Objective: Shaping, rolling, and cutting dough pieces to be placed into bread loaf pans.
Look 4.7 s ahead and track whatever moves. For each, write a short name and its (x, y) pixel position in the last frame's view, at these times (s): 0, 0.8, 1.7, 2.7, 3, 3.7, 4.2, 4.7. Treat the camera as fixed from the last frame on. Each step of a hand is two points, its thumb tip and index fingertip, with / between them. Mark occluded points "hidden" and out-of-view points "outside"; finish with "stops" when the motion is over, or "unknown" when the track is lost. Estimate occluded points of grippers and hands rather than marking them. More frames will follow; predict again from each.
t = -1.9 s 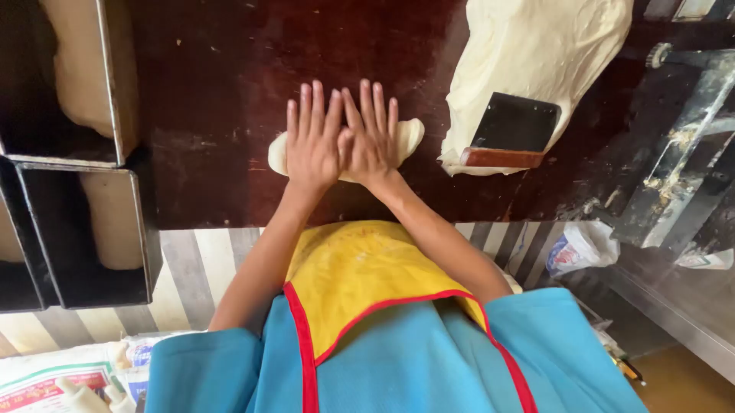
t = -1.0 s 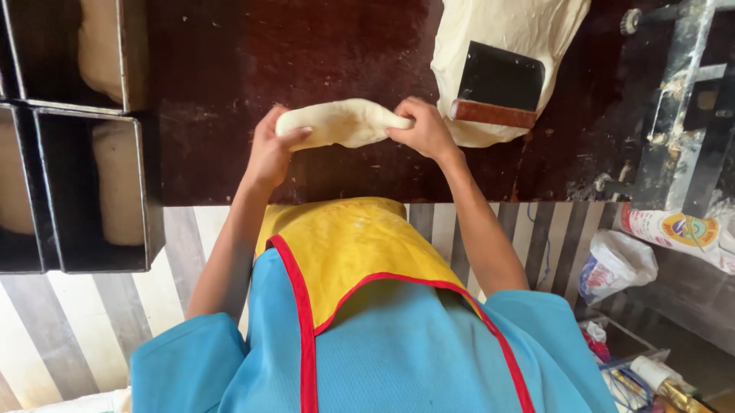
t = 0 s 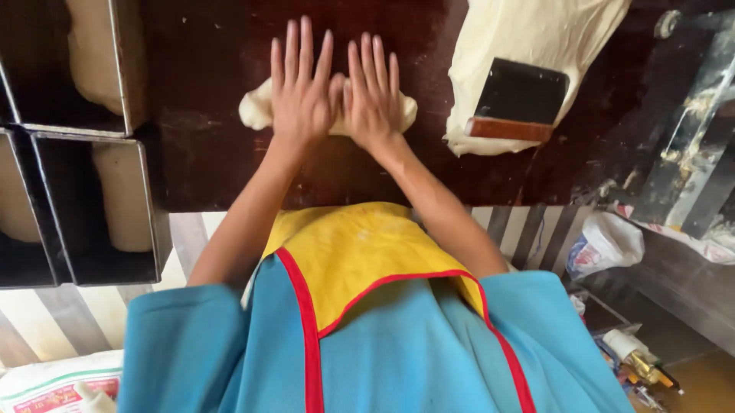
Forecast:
rolled dough log: (331, 111) (331, 103) (355, 89) (311, 77) (305, 95) (322, 116) (328, 128) (319, 115)
left hand: (340, 74)/(324, 31) (279, 108)/(263, 103) (323, 67)/(313, 61) (224, 82)/(222, 60) (359, 111)/(351, 62) (361, 119)/(360, 77) (340, 150)/(326, 110) (330, 152)/(307, 94)
right hand: (345, 92)/(356, 52) (387, 111)/(396, 105) (394, 82)/(405, 74) (352, 78)/(347, 54) (265, 104)/(273, 48) (278, 135)/(288, 71) (340, 146)/(345, 114) (330, 132)/(342, 88)

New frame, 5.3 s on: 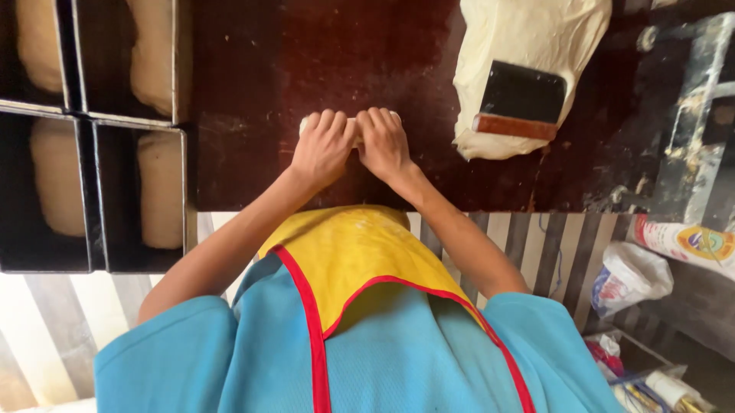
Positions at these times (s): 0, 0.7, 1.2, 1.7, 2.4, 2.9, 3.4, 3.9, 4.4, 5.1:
rolled dough log: (350, 126) (331, 91) (339, 110) (346, 110) (349, 101) (348, 126) (344, 162) (339, 142) (339, 134) (390, 110)
left hand: (344, 145)/(344, 129) (325, 112)/(328, 92) (321, 162)/(329, 139) (343, 166)/(334, 121) (346, 134)/(345, 80) (353, 188)/(344, 132) (340, 162)/(338, 135) (335, 162)/(337, 132) (295, 151)/(296, 122) (397, 71)/(390, 39)
right hand: (361, 139)/(360, 124) (338, 100)/(340, 101) (364, 137)/(359, 128) (345, 146)/(347, 115) (357, 129)/(359, 82) (347, 168)/(358, 132) (348, 150)/(347, 124) (344, 154)/(350, 122) (383, 151)/(381, 129) (400, 78)/(413, 54)

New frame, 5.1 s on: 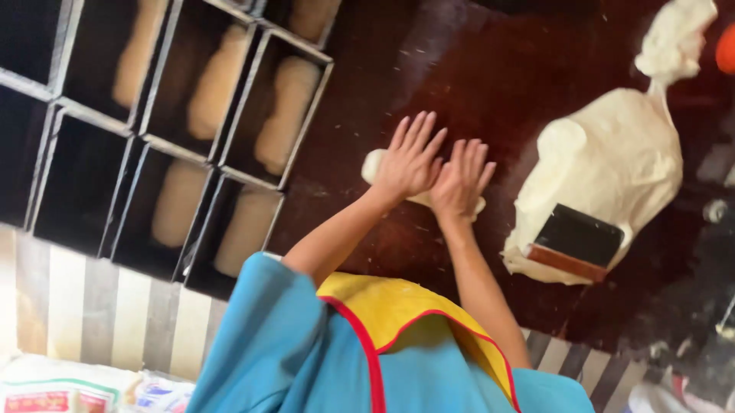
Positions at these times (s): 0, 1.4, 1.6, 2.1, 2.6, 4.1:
rolled dough log: (423, 188) (386, 236) (390, 204) (401, 218) (433, 257) (131, 185)
left hand: (437, 156)/(438, 126) (376, 262)/(373, 228) (394, 186)/(386, 155) (360, 229)/(357, 209) (399, 248)/(398, 240) (131, 208)/(130, 202)
right hand: (440, 161)/(459, 141) (397, 242)/(409, 218) (412, 179)/(433, 157) (429, 258)/(446, 243) (474, 266)/(481, 245) (383, 314)/(384, 301)

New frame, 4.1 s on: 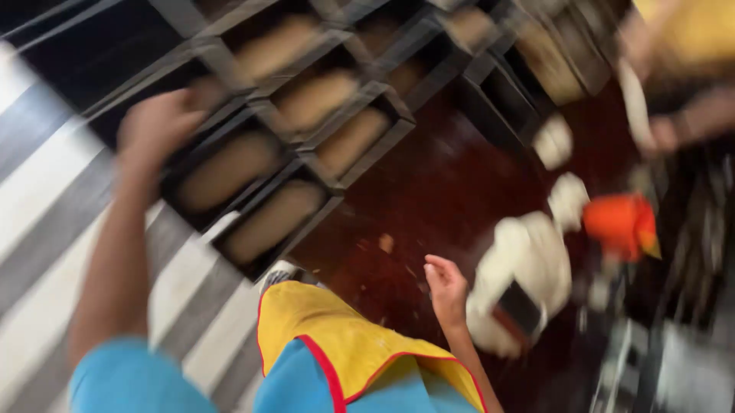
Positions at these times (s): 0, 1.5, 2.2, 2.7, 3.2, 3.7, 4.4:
dough scraper with wooden handle: (517, 312) (530, 370) (460, 307) (454, 237) (426, 358) (442, 387) (565, 206)
large dough mass: (523, 273) (507, 244) (504, 246) (515, 241) stops
oval cut dough piece: hidden hidden (420, 265) (418, 260) (521, 349) (616, 402) (616, 402)
left hand: (196, 118)/(187, 114) (472, 293)/(486, 285) (405, 273)/(423, 266) (401, 273)/(418, 263) (524, 351)/(546, 352) (608, 385)/(652, 383) (336, 294)/(331, 279)
right hand: (429, 268)/(428, 258) (541, 358)/(554, 361) (465, 303)/(472, 299) (453, 232)/(456, 231) (434, 354)/(440, 352) (448, 392)/(449, 394) (544, 179)/(542, 179)

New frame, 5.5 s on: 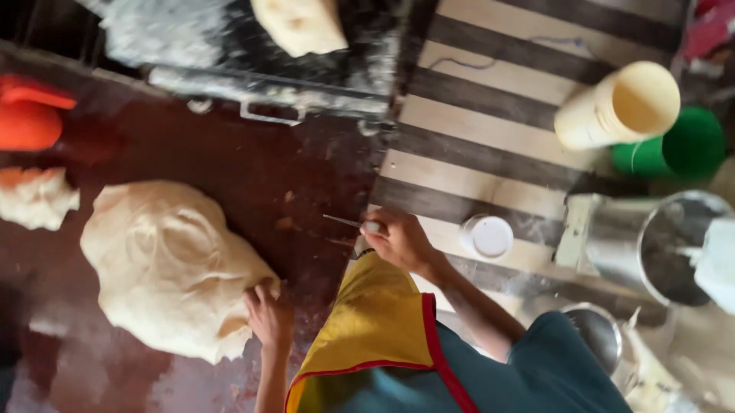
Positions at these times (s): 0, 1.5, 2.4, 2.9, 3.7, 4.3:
dough scraper with wooden handle: (356, 224) (417, 165) (431, 175) (438, 280) (454, 153) (381, 38)
oval cut dough piece: (301, 21) outside outside outside outside outside
left hand: (286, 282)/(271, 281) (317, 58)/(322, 51) (214, 297)/(176, 280) (299, 73)/(279, 29) (341, 24)/outside (326, 91)/(324, 77)
right hand: (364, 231)/(367, 227) (410, 157)/(417, 165) (432, 176)/(441, 173) (434, 283)/(443, 281) (455, 145)/(465, 149) (334, 40)/(346, 38)

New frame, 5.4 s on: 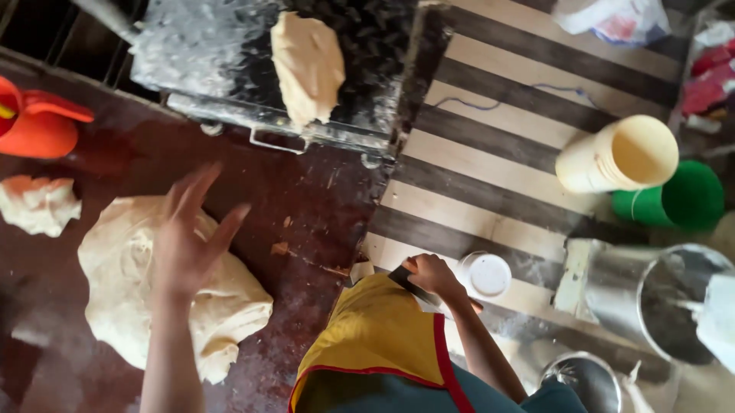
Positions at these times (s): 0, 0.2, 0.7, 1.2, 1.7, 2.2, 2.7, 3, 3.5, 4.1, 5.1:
dough scraper with wooden handle: (416, 283) (421, 277) (395, 257) (372, 263) (344, 271) (223, 322) (216, 313) (234, 314) (349, 295) (359, 289) hidden
large dough mass: (170, 287) (170, 287) (170, 287) (170, 287) (175, 287) (156, 296) (147, 295) stops
oval cut dough piece: (307, 67) (313, 62) (321, 166) (146, 226) outside stops
lumpy cut dough piece: hidden hidden hidden hidden hidden (243, 311) (246, 308) (245, 326) (221, 272) (304, 36) (278, 57)
left hand: (245, 212)/(214, 167) (327, 85)/(297, 30) (318, 157)/(309, 141) unknown
right hand: (413, 277)/(408, 266) (418, 271)/(421, 265) (402, 257)/(406, 249) (435, 284)/(439, 277) (346, 268)/(349, 256) (187, 324)/(197, 312) (185, 321)/(183, 312) (223, 329)/(234, 319) (358, 293)/(364, 289) (369, 287)/(373, 286) (426, 267)/(430, 262)

